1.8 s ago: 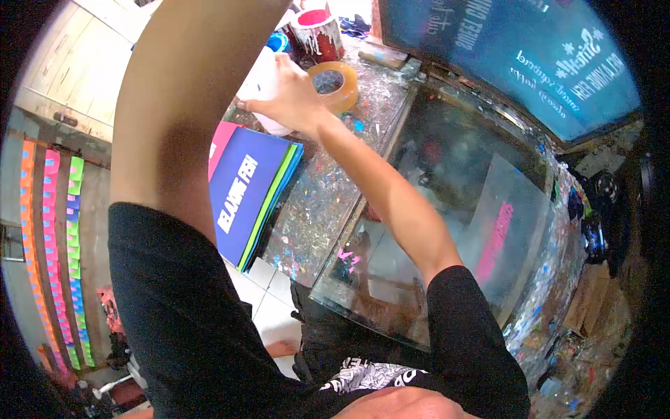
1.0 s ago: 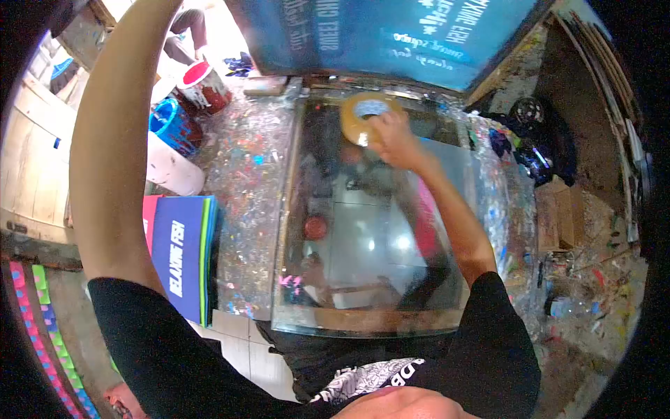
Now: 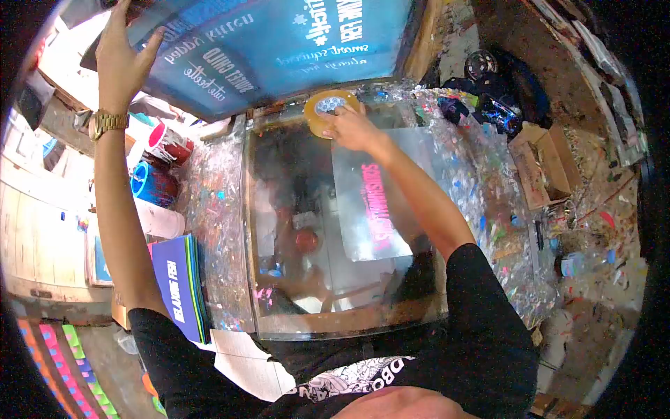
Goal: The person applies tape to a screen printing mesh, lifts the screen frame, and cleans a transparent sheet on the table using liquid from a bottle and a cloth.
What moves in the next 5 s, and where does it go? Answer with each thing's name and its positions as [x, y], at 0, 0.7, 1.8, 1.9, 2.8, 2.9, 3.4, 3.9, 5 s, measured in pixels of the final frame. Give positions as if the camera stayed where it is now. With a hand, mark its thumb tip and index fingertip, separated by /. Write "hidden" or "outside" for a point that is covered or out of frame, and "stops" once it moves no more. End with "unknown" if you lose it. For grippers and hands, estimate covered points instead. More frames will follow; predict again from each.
dark blue rag: [453, 109] [453, 109] [453, 97] [447, 106] [369, 175] [377, 189] [374, 174] [366, 190] [388, 205]
left hand: [158, 21]/outside [145, 29]/[120, 8] [318, 205]/[305, 175] [327, 224]/[315, 196] [350, 248]/[338, 207] unknown
right hand: [325, 132]/[319, 114] [320, 131]/[330, 110] [446, 99]/[448, 91] [441, 106]/[441, 97] [382, 201]/[370, 185] [381, 207]/[368, 192] [376, 195]/[365, 185] [371, 201]/[356, 189] [387, 233]/[375, 220]

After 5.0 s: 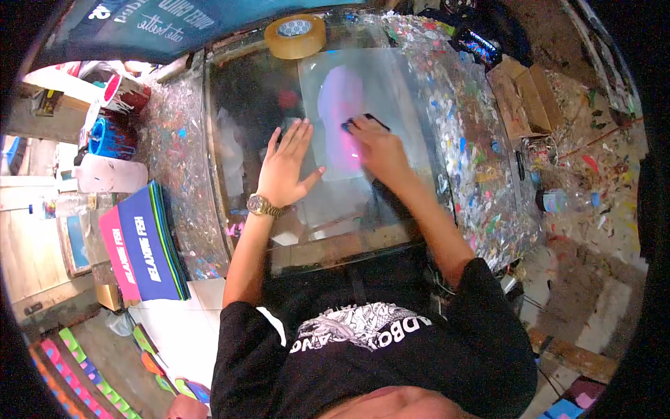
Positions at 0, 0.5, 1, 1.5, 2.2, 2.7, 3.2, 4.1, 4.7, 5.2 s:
dark blue rag: [362, 124] [355, 137] [349, 88] [361, 106] [350, 114] [168, 136] stops
grey-purple cloth: hidden hidden hidden hidden hidden hidden hidden [510, 26] [428, 116] [381, 125]
left hand: [319, 168]/[310, 125] [319, 168]/[307, 125] [316, 177]/[300, 132] [316, 174]/[301, 133] [315, 173]/[300, 131] [318, 176]/[308, 133] [323, 166]/[309, 123] [320, 168]/[304, 120] [162, 127]/[131, 104] [329, 173]/[308, 131]
right hand: [363, 149]/[350, 136] [356, 149]/[345, 137] [341, 108]/[330, 95] [356, 126]/[345, 109] [334, 118]/[323, 103] [189, 139]/[182, 114] [499, 21]/[503, 24] [538, 33]/[531, 30] [448, 94]/[428, 86] [365, 135]/[366, 119]

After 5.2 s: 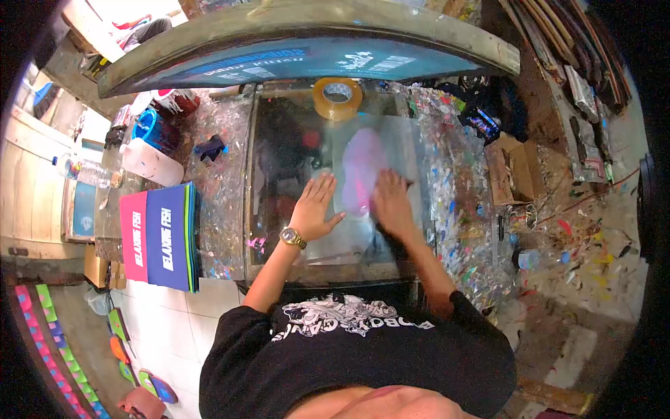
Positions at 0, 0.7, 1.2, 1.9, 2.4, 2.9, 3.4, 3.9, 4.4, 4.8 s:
wooden printing frame with blue mesh: [312, 50] [312, 50] [312, 50] [312, 50] [312, 50] [312, 34] [303, 20] [301, 17] [305, 18] [307, 19]
grey-purple cloth: [389, 183] [350, 151] [393, 145] [381, 188] [358, 142] hidden hidden hidden hidden hidden
right hand: [376, 189]/[379, 176] [355, 157]/[343, 142] [379, 170]/[375, 155] [375, 206]/[368, 194] [350, 146]/[346, 141] [330, 112]/[348, 83] [331, 106]/[349, 86] [332, 103]/[351, 84] [335, 96]/[354, 86] [329, 106]/[346, 88]

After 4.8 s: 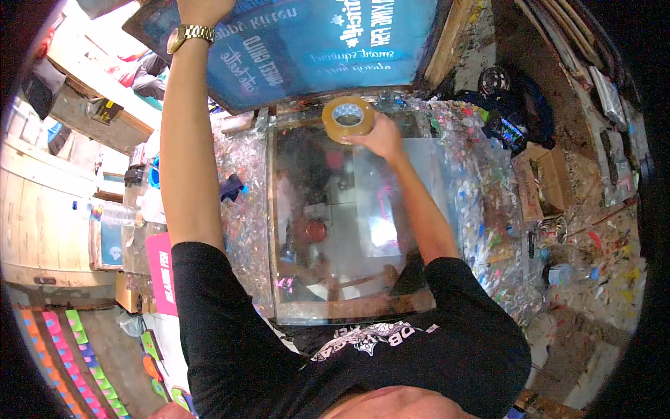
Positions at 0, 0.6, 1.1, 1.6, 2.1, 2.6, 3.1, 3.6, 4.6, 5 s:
roll of yellowish packing tape: [348, 119] [333, 121] [331, 126] stops
wooden printing frame with blue mesh: [309, 42] [304, 44] [316, 63] [321, 79] [323, 77] [320, 83] stops
white plastic bottle: [153, 204] [153, 204] [153, 204] [153, 204] [153, 204] [153, 204] [153, 204] [153, 204] [277, 252] [282, 246]
grey-purple cloth: hidden hidden hidden hidden hidden [414, 235] [434, 208] [400, 237] [355, 237] [360, 239]
transparent sheet with pink ink: [399, 196] [399, 196] [399, 196] [399, 196] [399, 196] [399, 196] [412, 196] [399, 196] stops
left hand: outside outside [247, 57]/[191, 25] [250, 101]/[183, 70] [236, 111]/[176, 84] [352, 222]/[339, 213] [389, 228]/[383, 211] [263, 200]/[248, 193] [280, 265]/[268, 225] [278, 257]/[279, 212]
right hand: [345, 139]/[362, 115] [335, 140]/[353, 112] [332, 144]/[348, 116] [330, 149]/[349, 124] [341, 158]/[362, 130] [417, 237]/[414, 226] [434, 214]/[428, 201] [397, 236]/[391, 223] [351, 237]/[346, 220] [366, 234]/[354, 224]

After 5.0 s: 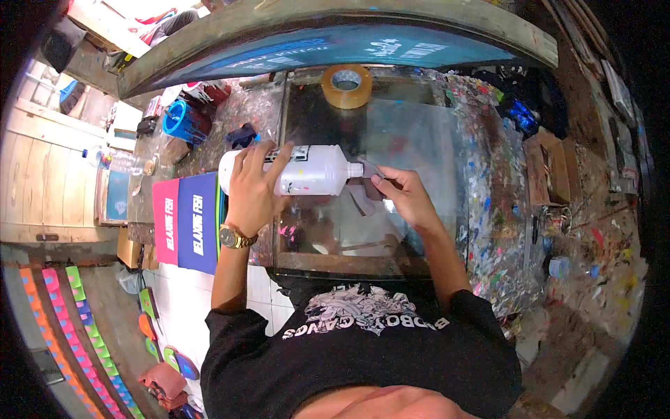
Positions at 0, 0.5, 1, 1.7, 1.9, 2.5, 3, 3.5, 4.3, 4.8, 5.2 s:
white plastic bottle: [290, 171] [292, 160] [296, 161] [192, 145] [192, 142] [206, 138] stops
grey-purple cloth: [367, 184] [366, 184] [364, 186] [389, 196] [404, 209] [405, 236] [383, 241] [381, 221] [417, 217] [423, 219] [405, 215]
transparent sheet with pink ink: [406, 157] [406, 157] [406, 157] [406, 157] [406, 157] [416, 161] [414, 160] [421, 155] [419, 153] [424, 151] [416, 149]
left hand: [284, 194]/[290, 145] [279, 176]/[302, 131] [279, 181]/[296, 134] [210, 140]/[188, 142] [208, 137]/[186, 140] [370, 178]/[360, 187] [375, 170]/[366, 178] [375, 171]/[371, 168] [377, 175]/[374, 172] stops
right hand: [373, 179]/[363, 170] [373, 184]/[364, 174] [373, 182]/[363, 173] [394, 191]/[386, 181] [408, 202]/[401, 191] [409, 229]/[399, 221] [391, 228]/[379, 227] [400, 191]/[391, 183] [415, 205]/[411, 193] [425, 209]/[418, 199] [417, 194]/[412, 183]

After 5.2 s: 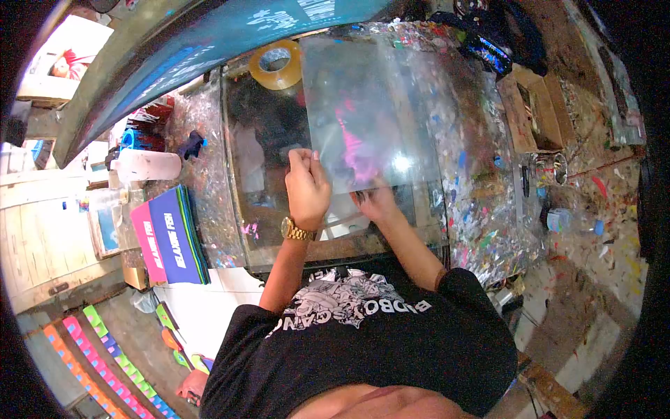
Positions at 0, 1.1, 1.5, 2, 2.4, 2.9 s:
grey-purple cloth: [362, 191] [354, 137] [357, 131] stops
transparent sheet with pink ink: [361, 115] [372, 123] [376, 120] [378, 114] [377, 121] [383, 125]
left hand: [315, 155]/[310, 158] [314, 148]/[310, 153] [315, 147]/[311, 152] [313, 148]/[309, 151] [321, 150]/[320, 135] [320, 151]/[321, 122]
right hand: [371, 165]/[364, 154] [364, 126]/[350, 112] [374, 124]/[354, 107] [357, 131]/[344, 108] [358, 137]/[345, 122] [374, 133]/[350, 111]

